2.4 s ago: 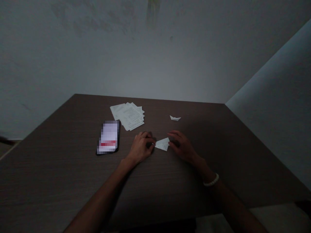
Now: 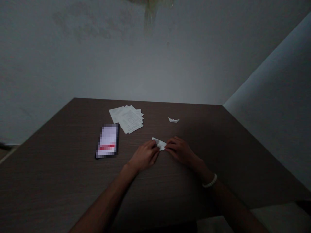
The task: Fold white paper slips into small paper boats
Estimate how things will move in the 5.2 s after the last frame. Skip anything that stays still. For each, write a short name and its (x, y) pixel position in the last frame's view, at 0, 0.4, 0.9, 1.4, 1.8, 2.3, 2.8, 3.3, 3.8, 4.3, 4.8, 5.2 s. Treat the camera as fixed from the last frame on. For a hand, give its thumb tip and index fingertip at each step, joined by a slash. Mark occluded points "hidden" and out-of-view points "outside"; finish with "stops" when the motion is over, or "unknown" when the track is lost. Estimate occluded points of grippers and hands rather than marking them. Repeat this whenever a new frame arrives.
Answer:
folded white paper slip: (160, 144) (161, 144) (161, 145) (161, 144) (162, 145) (162, 144) (162, 145) (163, 145) (163, 145) (163, 146) (161, 148) (161, 151)
left hand: (159, 152)/(158, 153) (162, 157)/(163, 153) (163, 160)/(166, 155) (165, 161)/(167, 153) (165, 160)/(168, 151) (165, 160)/(167, 152) (164, 159)/(166, 153) (163, 158)/(165, 155) (164, 158)/(166, 155) (155, 150)/(163, 145) (155, 147)/(158, 146) (157, 147)/(158, 149)
right hand: (167, 149)/(165, 149) (168, 147)/(166, 150) (168, 148)/(167, 150) (168, 147)/(168, 146) (171, 151)/(167, 151) (170, 151)/(166, 150) (171, 149)/(168, 148) (170, 152)/(166, 152) (172, 149)/(168, 148) (168, 146)/(166, 137) (165, 147)/(164, 146) (165, 148)/(164, 148)

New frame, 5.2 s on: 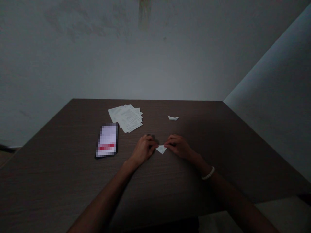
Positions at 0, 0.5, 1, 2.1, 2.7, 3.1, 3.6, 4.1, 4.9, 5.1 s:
folded white paper slip: (161, 149) (161, 148) (161, 149) (161, 142) (160, 144) (159, 144) (159, 142) (160, 140) stops
left hand: (157, 145)/(158, 148) (158, 149)/(158, 149) (158, 149)/(157, 148) (156, 144)/(158, 145) (155, 145)/(157, 145) (155, 145)/(156, 145) (152, 142)/(153, 143) (152, 141)/(154, 140) (152, 138)/(152, 135) (153, 138)/(152, 136)
right hand: (165, 146)/(164, 146) (167, 149)/(165, 147) (165, 148)/(164, 146) (168, 142)/(167, 143) (163, 146)/(161, 146) (164, 145)/(162, 146) (167, 143)/(164, 145) (168, 143)/(165, 143) (166, 144)/(163, 141) (165, 142)/(165, 134)

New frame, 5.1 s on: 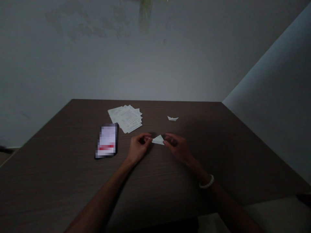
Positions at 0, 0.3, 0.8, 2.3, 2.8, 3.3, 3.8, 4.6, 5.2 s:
folded white paper slip: (158, 140) (159, 141) (161, 145) (160, 150) (160, 149) (161, 149) (163, 150) stops
left hand: (152, 139)/(152, 137) (154, 140)/(153, 138) (156, 143)/(156, 145) (153, 148)/(155, 150) (154, 151)/(155, 151) (154, 150)/(156, 149) (154, 150)/(157, 149) (154, 150)/(154, 150) (154, 150)/(153, 151)
right hand: (164, 142)/(164, 134) (162, 143)/(161, 142) (162, 143)/(161, 138) (161, 147)/(158, 148) (161, 147)/(159, 148) (162, 147)/(160, 148) (163, 147)/(160, 147) (159, 145)/(160, 146) (157, 144)/(159, 144)

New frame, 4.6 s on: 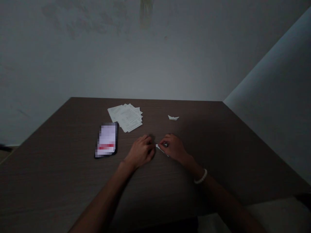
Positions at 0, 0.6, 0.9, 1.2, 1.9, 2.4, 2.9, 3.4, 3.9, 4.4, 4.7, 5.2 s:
folded white paper slip: (161, 150) (163, 150) (163, 150) (163, 150) (163, 150) (162, 149) (162, 146) (162, 145) (161, 141) (162, 142) (160, 147) (160, 148)
left hand: (154, 149)/(154, 150) (154, 150)/(153, 151) (154, 149)/(154, 151) (155, 150)/(154, 150) (156, 143)/(153, 142) (154, 143)/(151, 143) (153, 142)/(151, 143) (157, 146)/(157, 146) (156, 143)/(155, 146) (158, 145)/(158, 145) (158, 145)/(159, 144) (158, 146)/(157, 146)
right hand: (160, 144)/(160, 145) (157, 143)/(159, 143) (159, 143)/(160, 142) (161, 143)/(162, 142) (160, 143)/(161, 139) (160, 143)/(161, 140) (164, 151)/(167, 145) (165, 148)/(165, 145) (166, 142)/(166, 139) (167, 142)/(167, 139) (164, 145)/(163, 142) (165, 143)/(163, 143)

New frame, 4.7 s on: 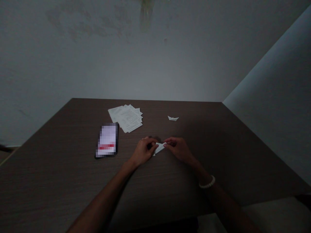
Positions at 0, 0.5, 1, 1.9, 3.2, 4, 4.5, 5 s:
left hand: (158, 145)/(159, 145) (158, 147)/(157, 147) (160, 152)/(161, 150) (161, 153)/(164, 146) (161, 153)/(163, 146) (159, 152)/(163, 145) (164, 159)/(160, 147) (159, 152)/(159, 151)

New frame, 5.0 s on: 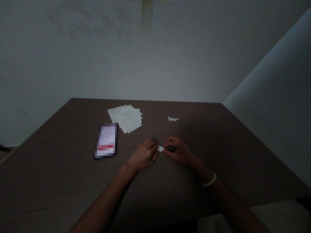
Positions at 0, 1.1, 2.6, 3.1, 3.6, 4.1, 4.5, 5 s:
folded white paper slip: (160, 148) (161, 146) (158, 147) (157, 146) (158, 145) (158, 144) (157, 144) (155, 144)
left hand: (158, 152)/(158, 152) (158, 151)/(159, 147) (158, 149)/(160, 145) (157, 149)/(159, 143) (155, 146)/(158, 143) (153, 144)/(156, 143) (154, 144)/(155, 138) (152, 143)/(154, 141)
right hand: (164, 151)/(163, 149) (166, 143)/(165, 143) (164, 148)/(163, 149) (164, 148)/(162, 148) (163, 147)/(162, 149) (163, 146)/(161, 146) (160, 147)/(158, 147) (158, 146)/(157, 147)

